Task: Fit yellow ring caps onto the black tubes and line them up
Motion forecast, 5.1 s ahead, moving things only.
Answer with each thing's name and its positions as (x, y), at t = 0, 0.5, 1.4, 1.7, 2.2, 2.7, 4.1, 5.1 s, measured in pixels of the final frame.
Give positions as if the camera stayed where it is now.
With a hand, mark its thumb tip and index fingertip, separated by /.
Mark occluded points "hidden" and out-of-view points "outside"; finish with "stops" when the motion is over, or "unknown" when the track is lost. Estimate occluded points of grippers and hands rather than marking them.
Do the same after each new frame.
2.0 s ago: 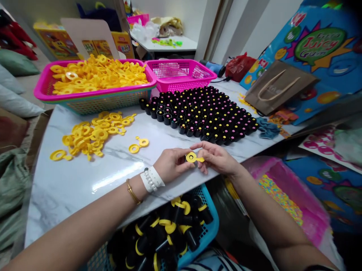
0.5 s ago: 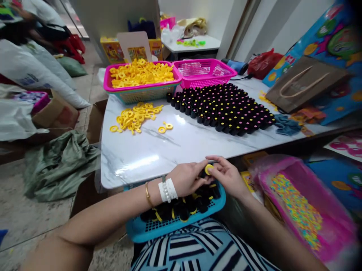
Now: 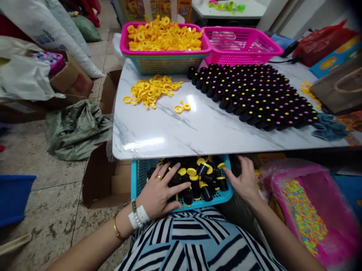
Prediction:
blue plastic basket: (181, 183) (183, 196) (173, 179) stops
yellow ring cap: (187, 107) (187, 107) (187, 107) (194, 114) (208, 126) (218, 130) (211, 114) (212, 115)
left hand: (182, 204)/(190, 182) (146, 202)/(148, 182) (161, 155)/(161, 150) (194, 93)/(194, 94) (215, 98)/(214, 95) (215, 97)/(214, 94) (211, 121)/(208, 118) (211, 110)/(212, 117)
right hand: (225, 168)/(228, 159) (223, 191)/(220, 188) (216, 142)/(218, 150) (180, 100)/(182, 95) (208, 128)/(210, 121) (221, 130)/(216, 124) (210, 108)/(217, 112) (219, 105)/(217, 109)

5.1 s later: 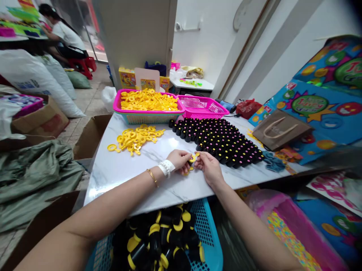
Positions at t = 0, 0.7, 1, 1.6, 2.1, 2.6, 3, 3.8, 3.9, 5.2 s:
yellow ring cap: (193, 158) (199, 164) (196, 223) (183, 216) stops
black tube: (191, 161) (193, 166) (188, 224) hidden hidden hidden hidden hidden hidden hidden
yellow ring cap: (191, 169) (184, 166) (181, 165) (210, 165) (209, 165) (189, 162) (189, 164) (190, 167) (191, 162) (192, 170)
black tube: hidden hidden hidden hidden (189, 161) (187, 166) (187, 166) (190, 171) (190, 166) (190, 171)
left hand: (193, 155)/(194, 160) (189, 167)/(183, 162) (184, 170)/(184, 165) (200, 153)/(197, 145) (190, 165)/(190, 159) (192, 172)/(190, 169) (191, 172)/(191, 172) (193, 161)/(189, 170) (193, 162)/(189, 170) (196, 178)/(197, 178)
right hand: (198, 152)/(197, 154) (196, 164)/(193, 163) (193, 214)/(188, 215) (206, 168)/(207, 170) (205, 166)/(202, 165) (190, 161)/(193, 162) (189, 161)/(194, 162) (190, 160)/(194, 162) (191, 160)/(195, 162) (192, 169)/(191, 166)

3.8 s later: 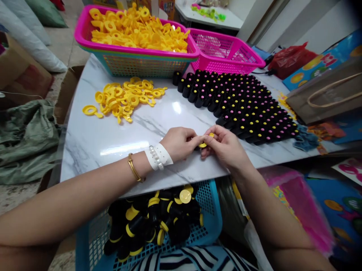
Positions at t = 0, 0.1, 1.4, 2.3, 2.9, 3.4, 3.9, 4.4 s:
yellow ring cap: (203, 145) (203, 137) (203, 147) hidden hidden hidden hidden hidden
black tube: hidden hidden hidden hidden (175, 132) (170, 135) (166, 138) (179, 146)
left hand: (204, 134)/(197, 145) (203, 135)/(197, 145) (206, 156)/(206, 155) (199, 100)/(199, 93) (172, 137)/(176, 133) unknown
right hand: (201, 133)/(206, 135) (202, 132)/(206, 135) (202, 145)/(200, 140) (211, 196)/(203, 195) (201, 117)/(193, 118) unknown

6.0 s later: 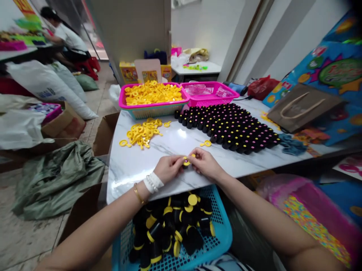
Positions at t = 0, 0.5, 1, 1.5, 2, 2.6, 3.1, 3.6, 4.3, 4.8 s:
yellow ring cap: (187, 163) (188, 162) (191, 163) (203, 212) hidden hidden hidden hidden hidden hidden
yellow ring cap: (208, 143) (208, 143) (208, 143) (208, 141) (198, 148) (204, 152) (201, 147) (187, 149) stops
left hand: (187, 161)/(188, 162) (187, 168)/(193, 162) (190, 171)/(191, 169) (203, 147)/(201, 142) (194, 139)/(194, 139) (190, 124)/(188, 124) (187, 154)/(187, 147) (190, 156)/(186, 153) (189, 148)/(189, 148) (191, 155)/(193, 151)
right hand: (186, 156)/(190, 158) (198, 161)/(189, 156) (186, 166)/(187, 159) (200, 218)/(203, 202) (201, 150)/(199, 151) (200, 155)/(199, 152) (204, 145)/(198, 143) (189, 143)/(187, 145) (189, 144)/(191, 147) (189, 145)/(188, 145)

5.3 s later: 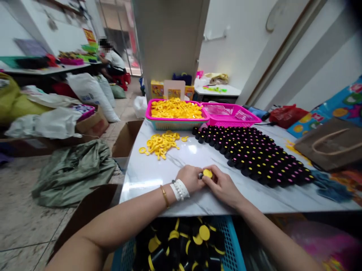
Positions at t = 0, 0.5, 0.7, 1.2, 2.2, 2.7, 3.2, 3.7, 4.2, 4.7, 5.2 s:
yellow ring cap: (207, 174) (206, 228) hidden hidden hidden hidden hidden hidden hidden hidden hidden
black tube: (202, 175) (203, 233) hidden hidden hidden hidden hidden hidden hidden hidden hidden
yellow ring cap: hidden hidden hidden (213, 164) (196, 163) (198, 166) (197, 163) (199, 166) (198, 165) (198, 168) (197, 170)
left hand: (208, 180)/(204, 180) (168, 151)/(162, 148) (175, 151)/(171, 154) (202, 145)/(202, 141) (200, 171)/(197, 165) (201, 162)/(197, 169) (199, 172)/(200, 170) (202, 164)/(200, 170) (199, 174)/(197, 171) (200, 173)/(199, 165) (198, 174)/(199, 172)
right hand: (204, 175)/(203, 174) (207, 238)/(203, 220) (212, 200)/(208, 194) (211, 163)/(208, 163) (199, 160)/(198, 159) (196, 159)/(200, 162) (198, 158)/(201, 162) (198, 157)/(202, 162) (199, 160)/(201, 164) (199, 161)/(200, 167) (195, 166)/(195, 165)

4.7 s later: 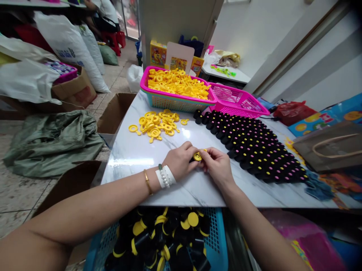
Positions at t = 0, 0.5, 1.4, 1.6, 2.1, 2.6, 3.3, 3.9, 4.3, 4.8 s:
yellow ring cap: (197, 157) (196, 159) (198, 173) (201, 226) hidden hidden hidden hidden hidden hidden
black tube: (194, 159) (191, 158) (193, 173) (197, 229) hidden hidden hidden hidden hidden hidden
yellow ring cap: (184, 122) (184, 122) (184, 122) (184, 122) (184, 122) (184, 122) (183, 120) (199, 196) (197, 176) (197, 173)
black tube: hidden hidden hidden hidden (235, 151) (233, 152) (187, 159) (189, 163) (191, 170) (192, 173)
left hand: (199, 162)/(199, 154) (197, 163)/(198, 161) (196, 189)/(191, 174) (196, 199)/(196, 182) (196, 130)/(192, 125) (202, 175)/(200, 173) (193, 170)/(192, 161) (192, 174)/(191, 162) (198, 181)/(197, 172) (200, 180)/(197, 179)
right hand: (201, 149)/(200, 156) (194, 154)/(194, 153) (196, 184)/(199, 181) (195, 237)/(201, 228) (234, 152)/(236, 149) (236, 152)/(235, 154) (190, 128)/(186, 123) (201, 210)/(196, 194) (202, 175)/(198, 170) (195, 168)/(200, 170)

